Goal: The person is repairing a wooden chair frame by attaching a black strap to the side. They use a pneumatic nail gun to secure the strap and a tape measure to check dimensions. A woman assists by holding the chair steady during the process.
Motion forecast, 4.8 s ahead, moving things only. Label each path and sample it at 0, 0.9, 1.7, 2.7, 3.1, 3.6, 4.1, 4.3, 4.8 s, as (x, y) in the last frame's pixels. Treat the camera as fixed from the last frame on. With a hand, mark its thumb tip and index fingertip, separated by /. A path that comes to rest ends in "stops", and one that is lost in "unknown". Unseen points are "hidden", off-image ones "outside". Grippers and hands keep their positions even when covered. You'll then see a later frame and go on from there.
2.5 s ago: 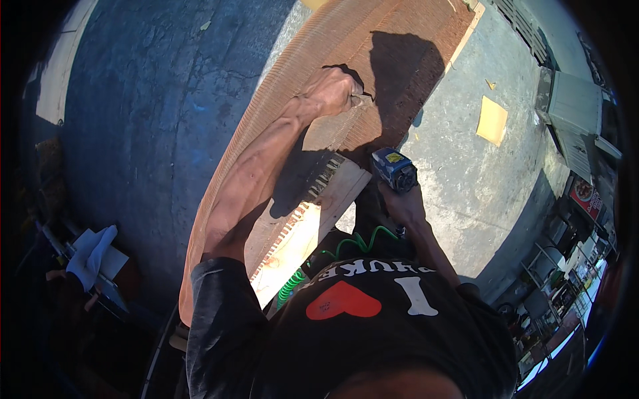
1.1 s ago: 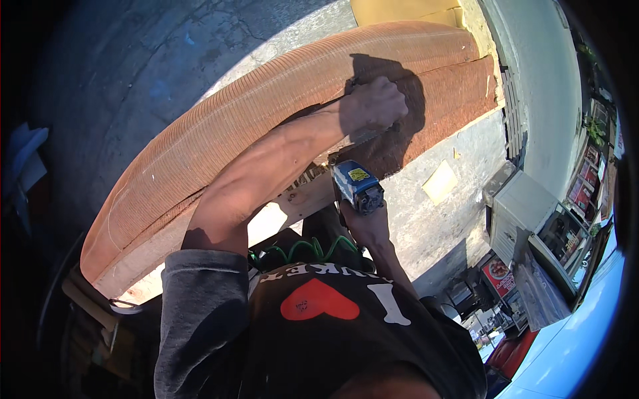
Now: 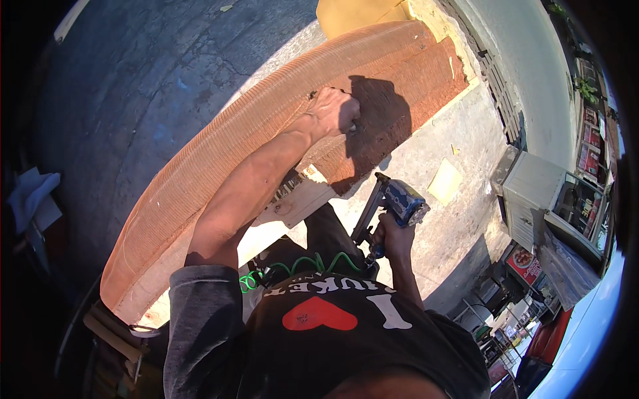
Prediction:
blue pneumatic nail gun: (393, 207) (381, 216) (301, 259) (311, 285) (272, 318) (228, 380) (212, 397) (203, 396) (212, 374)
brown ribbed upholstery fabric: (280, 125) (285, 119) (113, 122) stops
left hand: (353, 126)/(348, 117) (347, 120)/(345, 113) (226, 235)/(204, 220) (220, 258)/(203, 251) (229, 303)/(218, 290) (242, 381)/(237, 379) (244, 393)/(246, 388) (241, 391)/(241, 388) (255, 373)/(258, 371)
right hand: (381, 217)/(382, 214) (370, 225)/(372, 224) (296, 268)/(293, 252) (307, 289)/(308, 288) (269, 321)/(257, 314) (227, 381)/(220, 376) (202, 395)/(208, 395) (201, 396)/(202, 396) (212, 377)/(214, 375)

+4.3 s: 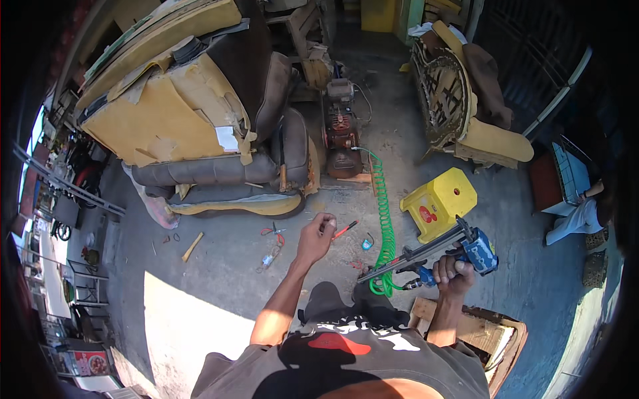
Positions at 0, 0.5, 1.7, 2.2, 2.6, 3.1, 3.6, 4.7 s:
blue pneumatic nail gun: (449, 255) (397, 227) (408, 296) (407, 329) (409, 313) (371, 308) (334, 309) outside
blue and pink tape measure: (366, 244) (366, 244) (366, 244) (366, 244) (366, 244) (366, 244) (366, 244) (376, 371)
strip of metal staples: hidden hidden (412, 251) (407, 300) hidden hidden hidden hidden
left hand: (334, 223)/(333, 222) (272, 143)/(268, 147) (385, 234)/(405, 236) (395, 295)/(418, 299) (410, 211)/(425, 234) (392, 270)/(396, 281) (364, 258)/(373, 258) outside
right hand: (458, 267)/(450, 247) (400, 231)/(396, 234) (398, 312)/(397, 298) (385, 334)/(397, 319) (395, 336)/(417, 324) (356, 316)/(372, 311) (331, 315)/(337, 308) outside

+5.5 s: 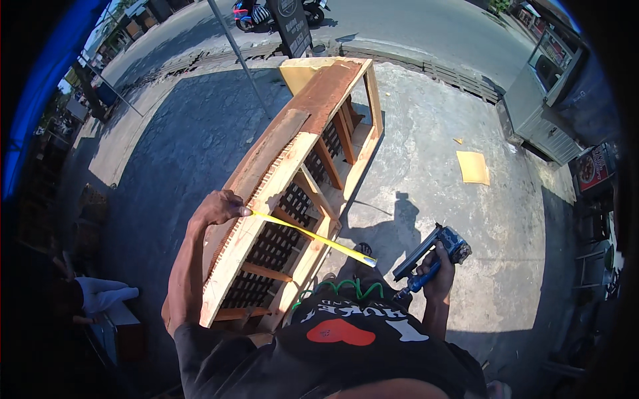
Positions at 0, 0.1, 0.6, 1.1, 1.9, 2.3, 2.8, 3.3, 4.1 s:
blue pneumatic nail gun: (433, 256) (433, 242) (410, 196) (390, 165) (383, 151) (374, 135) (373, 151) (366, 140) (367, 135)
blue and pink tape measure: (234, 207) (224, 175) (241, 146) (265, 146) (304, 185) (304, 177) (305, 182) (302, 187) (334, 178)
left hand: (249, 211)/(238, 208) (241, 174)/(228, 175) (247, 137)/(241, 137) (266, 134)/(263, 132) (297, 159)/(291, 159) (297, 157)/(291, 152) (301, 160)/(297, 153) (300, 165)/(298, 161) (331, 151)/(331, 147)
right hand: (441, 240)/(434, 239) (439, 227)/(432, 231) (414, 185)/(413, 198) (388, 159)/(392, 168) (376, 154)/(380, 156) (366, 144)/(367, 142) (361, 159)/(365, 162) (354, 148)/(357, 149) (360, 136)/(363, 141)

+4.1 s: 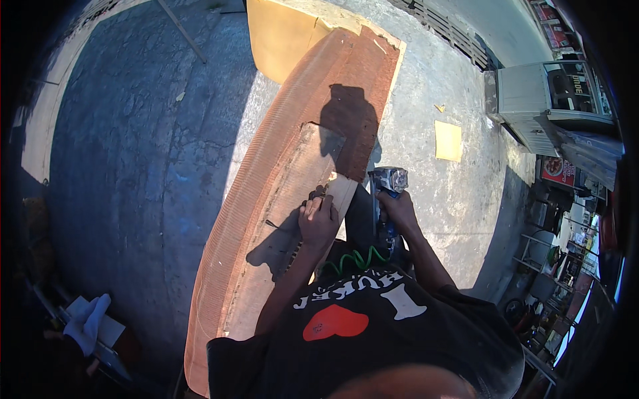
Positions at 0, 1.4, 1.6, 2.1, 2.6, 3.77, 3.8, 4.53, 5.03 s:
blue pneumatic nail gun: (386, 195) (386, 201) (385, 202) (386, 203) (382, 202) (390, 198) (390, 199) (373, 170) (366, 143)
blue and pink tape measure: (318, 198) (262, 157) (279, 145) (321, 118) (361, 210) (313, 121) (315, 122) hidden hidden
brown ribbed upholstery fabric: (280, 175) (279, 172) (288, 165) (286, 165) (284, 173) (284, 173) (284, 173) (293, 164) (288, 158)
left hand: (332, 205)/(331, 198) (268, 158)/(283, 141) (322, 131)/(323, 123) (341, 136)/(334, 130) (380, 205)/(360, 194) (330, 144)/(325, 139) (332, 143)/(327, 138) (337, 135)/(336, 132) (341, 125)/(342, 125)
right hand: (377, 195)/(380, 203) (377, 207)/(380, 216) (375, 208)/(378, 216) (375, 209)/(377, 214) (369, 212)/(370, 210) (385, 194)/(382, 208) (384, 195)/(382, 208) (367, 176)/(367, 174) (360, 152)/(363, 153)

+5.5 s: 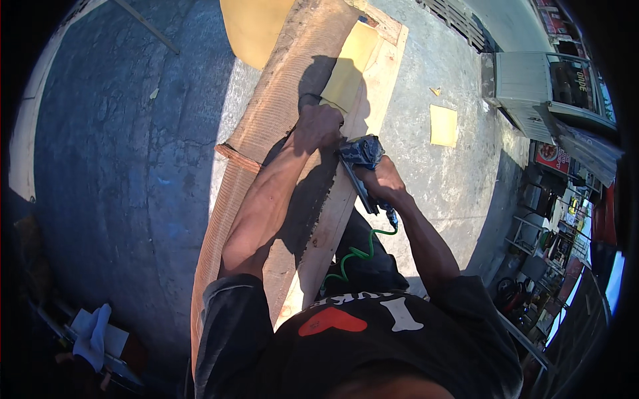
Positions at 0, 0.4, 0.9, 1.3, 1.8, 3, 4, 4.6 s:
blue pneumatic nail gun: (361, 162) (367, 170) (374, 160) (363, 177) (393, 214) (399, 245) (356, 173) (348, 168)
blue and pink tape measure: hidden hidden hidden hidden (336, 188) (300, 157) (271, 233) (253, 194)
brown ribbed upholstery fabric: (265, 180) (266, 179) (266, 181) (267, 182) (265, 197) (265, 197) (262, 215) (263, 196)
left hand: (344, 135)/(341, 129) (341, 134)/(340, 129) (342, 135)/(341, 128) (343, 138)/(341, 128) (360, 185)/(347, 176) (310, 165)/(297, 155) (290, 202)/(271, 195) (269, 172)/(254, 167)
right hand: (369, 187)/(374, 184) (358, 172)/(363, 173) (370, 167)/(374, 165) (356, 183)/(365, 184) (379, 221)/(379, 223) (394, 238)/(387, 247) (352, 186)/(359, 180) (341, 184)/(350, 176)

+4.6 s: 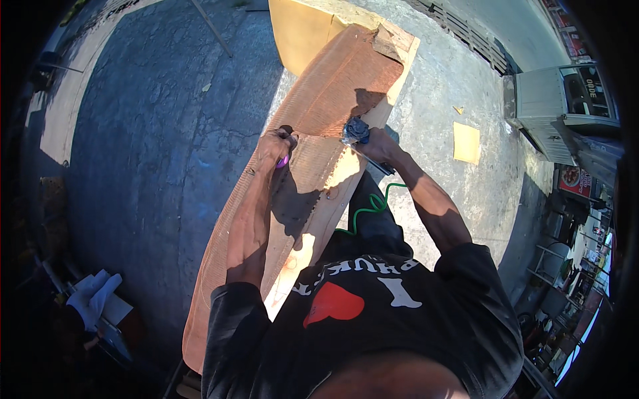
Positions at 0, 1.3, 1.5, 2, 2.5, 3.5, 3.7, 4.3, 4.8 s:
blue pneumatic nail gun: (359, 137) (330, 187) (325, 190) (330, 193) (300, 238) (388, 292) (384, 327) (338, 364) (333, 375)
blue and pink tape measure: (282, 159) (256, 224) (250, 219) (240, 258) (230, 261) (220, 265) (304, 312) (261, 332) (245, 354)
brown ribbed upholstery fabric: (290, 160) (274, 194) (269, 190) (263, 201) (259, 211) (230, 176) stops
left hand: (296, 139)/(284, 138) (274, 211)/(269, 205) (265, 203)/(259, 199) (254, 242)/(246, 237) (242, 248)/(237, 243) (226, 262)/(220, 256) (286, 300)/(277, 292) (260, 323)/(255, 312) (244, 343)/(236, 333)
right hand: (353, 147)/(362, 146) (333, 198)/(338, 191) (330, 202)/(339, 197) (330, 205)/(334, 198) (308, 253)/(313, 243) (380, 297)/(382, 299) (375, 331)/(377, 330) (333, 364)/(335, 360) (327, 375)/(328, 371)

